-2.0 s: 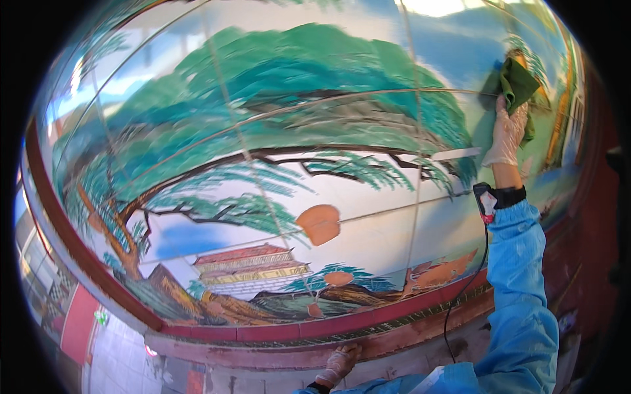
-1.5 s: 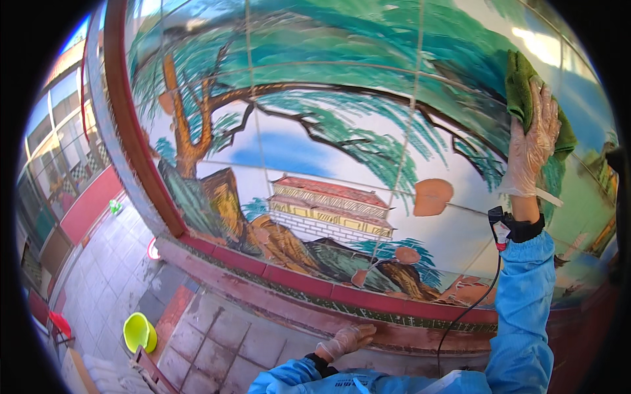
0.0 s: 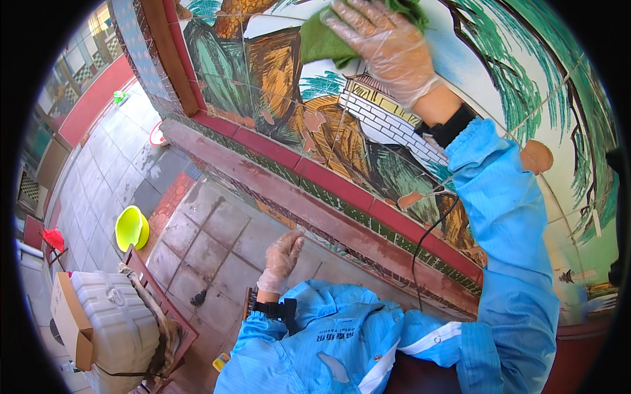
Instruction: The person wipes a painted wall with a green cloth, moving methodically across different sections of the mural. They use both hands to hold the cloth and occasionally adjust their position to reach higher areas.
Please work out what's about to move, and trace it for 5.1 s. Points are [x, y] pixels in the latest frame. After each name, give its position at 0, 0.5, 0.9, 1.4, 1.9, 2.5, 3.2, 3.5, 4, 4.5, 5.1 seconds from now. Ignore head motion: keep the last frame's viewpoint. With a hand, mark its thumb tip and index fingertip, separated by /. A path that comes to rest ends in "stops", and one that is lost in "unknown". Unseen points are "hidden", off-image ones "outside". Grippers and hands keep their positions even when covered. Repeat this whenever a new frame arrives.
green cloth: [353, 28] [328, 90] [325, 123] [329, 133] [362, 156] [428, 29] outside outside outside outside outside
left hand: [301, 241]/[302, 234] [284, 248]/[285, 241] [282, 251]/[282, 245] [281, 254]/[281, 247] [288, 250]/[288, 245] [294, 248]/[294, 243] [301, 178]/[303, 159] [458, 31]/outside unknown
right hand: [358, 52]/[334, 16] [338, 101]/[308, 89] [331, 134]/[309, 122] [331, 142]/[312, 133] [365, 169]/[347, 154] [420, 46]/[389, 23] [450, 6]/outside [458, 19]/outside [536, 59]/[547, 24] [535, 71]/[549, 35] [541, 74]/[554, 46]

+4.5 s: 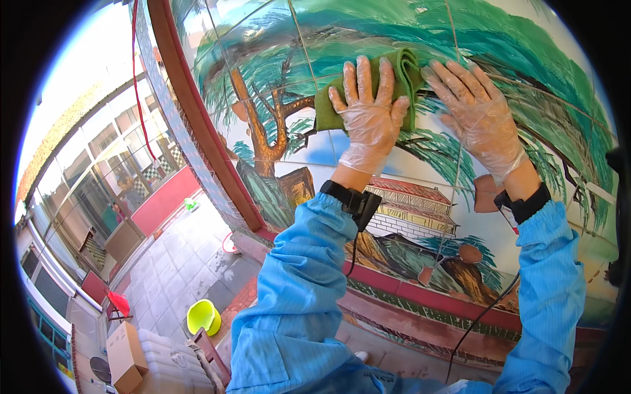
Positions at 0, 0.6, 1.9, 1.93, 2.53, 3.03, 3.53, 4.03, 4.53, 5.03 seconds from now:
green cloth: [370, 91] [297, 75] [219, 89] [220, 91] [221, 123] [222, 148] [233, 157] [241, 172] [252, 199] [260, 211]
left hand: [404, 98]/[384, 65] [327, 82]/[316, 51] [214, 79]/[203, 73] [214, 79]/[203, 73] [217, 115]/[207, 108] [229, 133]/[218, 125] [236, 152]/[225, 143] [243, 170]/[234, 166] [254, 198]/[247, 197] [260, 209]/[255, 210]
right hand: [450, 115]/[430, 75] [454, 113]/[443, 78] [398, 163]/[394, 126] [397, 162]/[392, 125] [370, 156]/[368, 121] stops

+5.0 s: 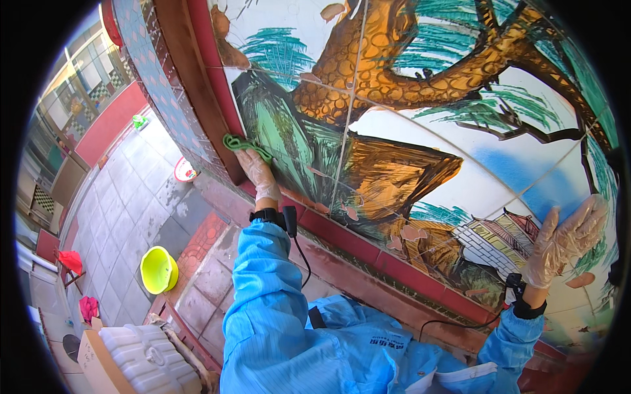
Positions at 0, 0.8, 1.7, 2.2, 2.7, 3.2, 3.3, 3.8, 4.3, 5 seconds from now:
green cloth: [247, 151] [278, 165] [269, 37] outside hidden hidden hidden outside [386, 35] [337, 117]
left hand: [249, 149]/[237, 147] [276, 154]/[264, 163] [289, 15]/[242, 10] outside unknown

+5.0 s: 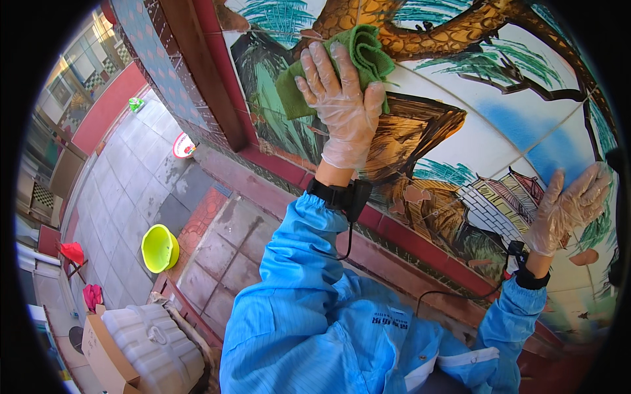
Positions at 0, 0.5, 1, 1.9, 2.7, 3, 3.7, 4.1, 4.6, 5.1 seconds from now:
green cloth: [337, 73] [329, 112] [325, 138] [327, 168] [342, 169] [348, 169] [347, 173] [359, 167] [395, 107] [458, 2]
left hand: [380, 86]/[336, 48] [359, 122]/[320, 97] [340, 138]/[305, 128] [332, 159]/[315, 157] [355, 157]/[329, 162] [354, 174]/[333, 163] [353, 182]/[338, 167] [375, 179]/[352, 158] [412, 133]/[384, 97] [480, 38]/outside
right hand: [558, 168]/[595, 160] [558, 170]/[595, 161] [559, 168]/[595, 160] [552, 166]/[589, 157] [549, 166]/[582, 154] [547, 167]/[578, 153] [522, 241]/[554, 218] [502, 335]/[519, 326] [497, 348]/[510, 343] [495, 348]/[508, 343]

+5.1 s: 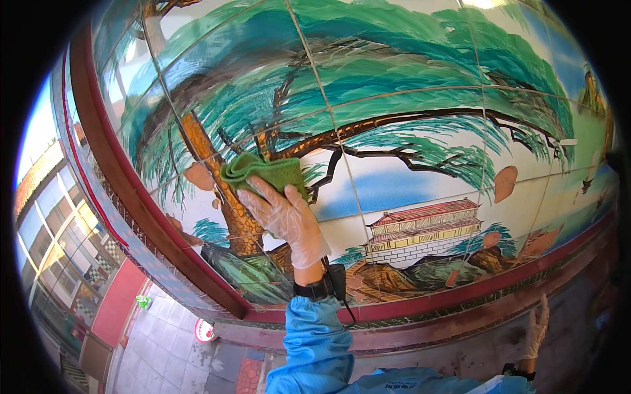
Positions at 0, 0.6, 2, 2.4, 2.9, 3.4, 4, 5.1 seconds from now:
green cloth: [264, 178] [260, 107] [364, 283] [365, 290] [369, 297] [380, 295] [394, 257] [331, 67]
left hand: [286, 185]/[250, 177] [277, 126]/[252, 95] [365, 293]/[374, 284] [363, 298]/[376, 290] [369, 304]/[385, 298] [380, 303]/[397, 294] [390, 267]/[409, 256] [322, 94]/[325, 54]
right hand: [535, 310]/[543, 295] [530, 305]/[536, 290] [514, 300]/[520, 286] [515, 306]/[522, 292] [517, 316]/[525, 303] [519, 311]/[527, 297] [528, 324]/[535, 311] [530, 330]/[535, 319]

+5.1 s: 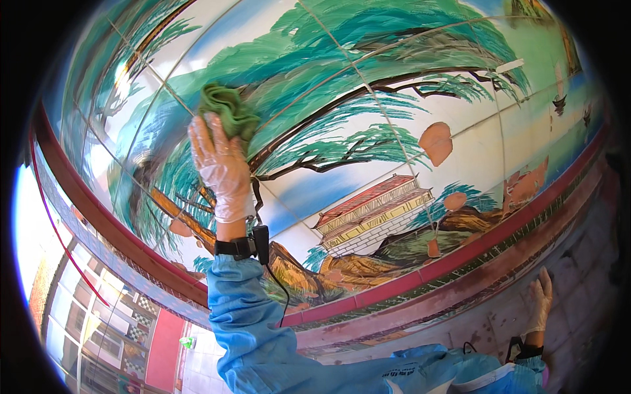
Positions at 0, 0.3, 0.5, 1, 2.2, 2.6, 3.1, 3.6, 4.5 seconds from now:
green cloth: [227, 116] [200, 96] [205, 85] [258, 66] [397, 223] [409, 245] [414, 255] [418, 258] [429, 251]
left hand: [233, 138]/[215, 112] [212, 108]/[186, 93] [215, 88]/[188, 73] [267, 68]/[253, 35] [408, 238]/[416, 217] [413, 256]/[423, 241] [410, 267]/[427, 255] [418, 267]/[433, 255] [428, 262]/[443, 251]
right hand: [538, 282]/[543, 269] [537, 284]/[542, 271] [534, 282]/[538, 269] [524, 275]/[526, 263] [544, 285]/[548, 274] [551, 292]/[556, 281] [558, 301]/[563, 290] [559, 305]/[564, 294] [568, 321]/[574, 312]

